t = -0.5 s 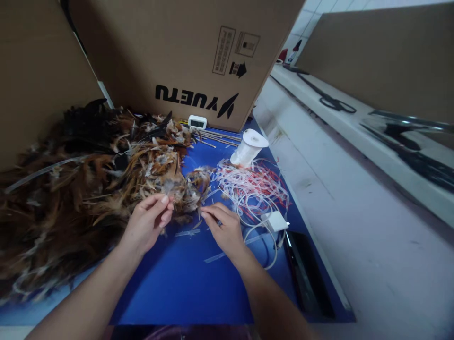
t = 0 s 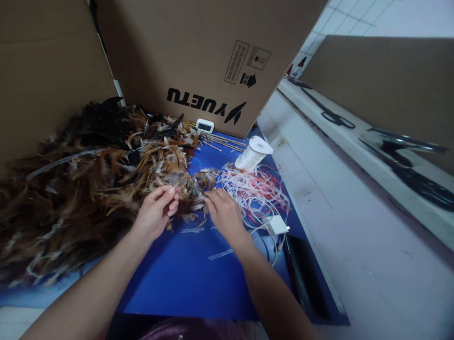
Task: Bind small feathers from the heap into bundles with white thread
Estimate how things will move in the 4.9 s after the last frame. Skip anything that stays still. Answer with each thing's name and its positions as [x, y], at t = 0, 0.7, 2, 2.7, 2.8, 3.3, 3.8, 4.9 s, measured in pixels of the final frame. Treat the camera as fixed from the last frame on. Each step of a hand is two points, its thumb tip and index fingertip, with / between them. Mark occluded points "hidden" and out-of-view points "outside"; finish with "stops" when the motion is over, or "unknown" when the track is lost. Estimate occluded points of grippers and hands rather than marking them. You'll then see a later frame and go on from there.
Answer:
small bunch of brown-grey feathers: [175, 181] [184, 187] [191, 192] [199, 197] [201, 199] [203, 200] stops
left hand: [178, 190]/[176, 193] [185, 194]/[182, 198] [190, 197]/[189, 200] [191, 201]/[190, 205] [192, 202]/[191, 206] [195, 206]/[194, 207] stops
right hand: [207, 199]/[203, 195] [209, 202]/[212, 205] [207, 202]/[208, 204] [205, 203]/[207, 203] [203, 204]/[205, 203] [203, 204]/[207, 203] [202, 206]/[206, 205] [202, 208]/[205, 208]

